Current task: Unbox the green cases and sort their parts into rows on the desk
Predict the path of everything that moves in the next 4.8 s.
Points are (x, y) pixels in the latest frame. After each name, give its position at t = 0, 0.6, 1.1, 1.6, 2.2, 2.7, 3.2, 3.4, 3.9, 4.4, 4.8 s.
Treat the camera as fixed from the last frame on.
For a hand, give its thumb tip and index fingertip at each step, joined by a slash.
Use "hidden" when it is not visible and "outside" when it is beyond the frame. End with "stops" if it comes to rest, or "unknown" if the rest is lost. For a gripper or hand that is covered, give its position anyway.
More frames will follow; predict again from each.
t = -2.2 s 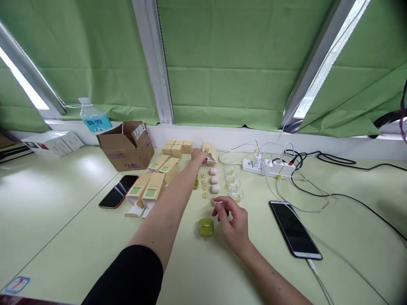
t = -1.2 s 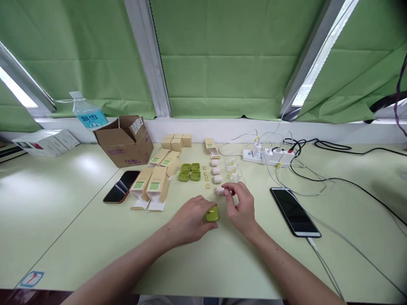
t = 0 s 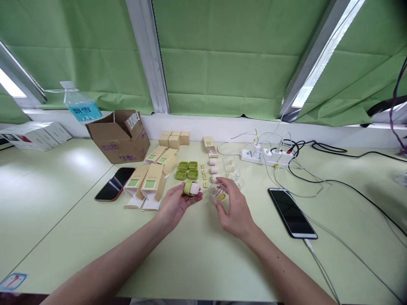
green case base: (188, 188) (190, 189) (197, 201) (201, 201) (197, 200) (200, 200) (202, 200) (204, 196) (194, 186) (195, 189) (196, 190)
clear plastic case cover: (219, 193) (235, 196) stops
pale pink rounded insert: (195, 189) (196, 190) (202, 201) (206, 203) (205, 203) (204, 202) (209, 197) (218, 187) (218, 197) stops
left hand: (185, 182)/(194, 185) (188, 184)/(198, 189) (202, 195)/(207, 202) (201, 194)/(205, 187) (204, 199)/(212, 195) (199, 196)/(206, 200) (205, 196)/(211, 195) (207, 204)/(207, 190) (197, 193)/(195, 179) (198, 197)/(198, 182) (199, 198)/(199, 183)
right hand: (217, 201)/(216, 180) (238, 203)/(239, 191) (210, 206)/(198, 200) (208, 205)/(203, 197) (205, 207)/(201, 193) (205, 206)/(199, 195) (209, 201)/(205, 191) (219, 190)/(218, 181) (220, 202)/(217, 196) stops

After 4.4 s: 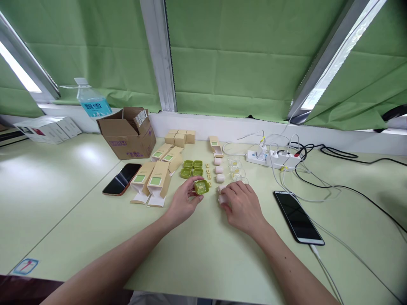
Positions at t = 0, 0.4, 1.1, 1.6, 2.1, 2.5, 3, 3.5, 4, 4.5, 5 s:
green case base: (201, 187) (202, 188) (212, 204) (211, 202) (212, 203) (205, 196) (188, 185) (184, 184) stops
small yellow clip: (201, 187) (202, 188) hidden hidden hidden (214, 198) (212, 194) (210, 191) stops
left hand: (203, 196)/(204, 180) (204, 197)/(205, 182) (212, 211)/(220, 194) (212, 211)/(222, 198) (212, 213)/(219, 195) (205, 200)/(210, 189) (187, 189)/(190, 180) (185, 187)/(185, 180) (178, 178)/(182, 173) (175, 152)/(178, 146) (193, 143)/(193, 131)
right hand: (226, 203)/(222, 194) (225, 203)/(222, 193) (221, 199)/(215, 201) (221, 200)/(216, 199) (219, 200)/(214, 200) (223, 197)/(217, 198) (218, 194)/(214, 199) (230, 185)/(227, 188) (227, 199)/(224, 203) (197, 248)/(202, 243) (198, 250)/(202, 241)

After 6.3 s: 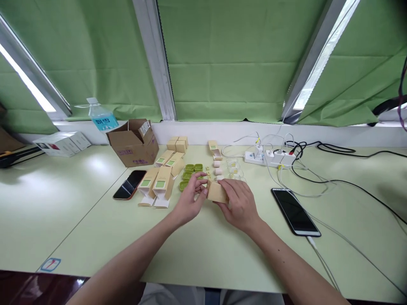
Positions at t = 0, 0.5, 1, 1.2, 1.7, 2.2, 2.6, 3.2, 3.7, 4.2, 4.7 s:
small tan carton with green label: (218, 192) (215, 195) (223, 190) (223, 190) (217, 194) (238, 180) (234, 177) (219, 180) (222, 183) (221, 182) (217, 189)
green case base: hidden hidden hidden hidden hidden (194, 188) (210, 213) (205, 221) stops
clear plastic case cover: hidden hidden hidden hidden hidden (202, 189) (212, 218) stops
left hand: (208, 188)/(207, 177) (207, 198)/(209, 181) (198, 191)/(209, 186) (204, 191)/(208, 194) (210, 193)/(212, 193) (196, 177)/(191, 182) (212, 206)/(213, 207) (217, 202)/(210, 172) (216, 203)/(214, 177) (215, 200)/(211, 178) (215, 201)/(205, 178)
right hand: (216, 198)/(217, 182) (219, 198)/(213, 185) (221, 196)/(222, 181) (222, 196)/(223, 181) (219, 199)/(217, 184) (234, 185)/(240, 172) (234, 184)/(243, 170) (228, 187)/(219, 177) (227, 194)/(218, 179) (221, 195)/(220, 179) (215, 199)/(221, 184)

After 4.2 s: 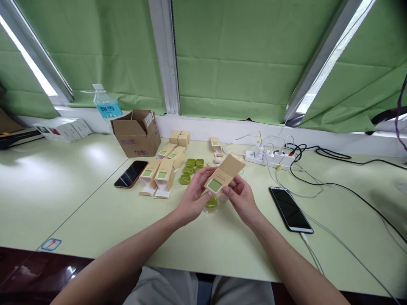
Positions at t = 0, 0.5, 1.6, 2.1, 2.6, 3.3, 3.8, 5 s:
small tan carton with green label: (224, 175) (219, 180) (221, 172) (223, 173) (220, 174) (223, 176) (199, 139) (205, 145)
left hand: (217, 191)/(214, 170) (217, 192)/(208, 170) (214, 187)/(211, 174) (212, 184)/(216, 174) (223, 194)/(216, 172) (215, 183)/(215, 184) (197, 138)/(196, 142) (216, 215)/(218, 197)
right hand: (224, 187)/(222, 172) (217, 190)/(223, 177) (227, 181)/(220, 175) (229, 180)/(221, 175) (229, 180)/(223, 174) (230, 179)/(227, 174) (232, 178)/(230, 172) (230, 182)/(227, 181)

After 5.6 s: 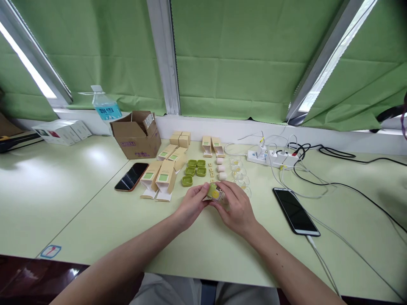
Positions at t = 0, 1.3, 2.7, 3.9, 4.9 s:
green case base: (212, 191) (205, 187) (203, 196) (205, 191) (197, 181)
clear plastic case cover: (218, 195) (253, 176) (249, 174) stops
pale pink rounded insert: hidden (209, 188) (215, 196) (221, 186) (214, 200)
left hand: (212, 183)/(217, 192) (201, 177)/(209, 182) (216, 196)/(220, 187) (217, 196)/(217, 184) (207, 186)/(204, 173)
right hand: (212, 201)/(214, 181) (250, 179)/(254, 170) (218, 199)/(210, 190) (223, 190)/(221, 180) (216, 203)/(213, 196)

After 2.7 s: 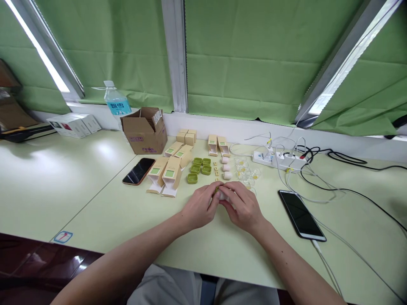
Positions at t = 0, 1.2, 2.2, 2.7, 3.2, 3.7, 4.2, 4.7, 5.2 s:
green case base: (216, 191) (217, 188) (207, 177) (220, 186) (222, 197) (220, 194) (206, 176) (204, 177) (201, 176)
pale pink rounded insert: (221, 194) (227, 185) (219, 198) stops
small yellow clip: hidden hidden (207, 177) (219, 186) (223, 181) (226, 176) (229, 172) (219, 154) (216, 163)
left hand: (222, 194)/(227, 186) (223, 194)/(223, 182) (213, 184)/(210, 171) (219, 195)/(223, 180) (221, 202)/(230, 187) (220, 201)/(228, 186) (205, 183)/(208, 169) (203, 184)/(207, 170) (201, 183)/(204, 169)
right hand: (224, 197)/(217, 188) (229, 189)/(228, 179) (221, 202)/(219, 194) (232, 192)/(225, 190) (230, 193)/(224, 193) (230, 193)/(224, 193) (235, 169)/(231, 171) (222, 160)/(219, 161) (230, 160)/(226, 161)

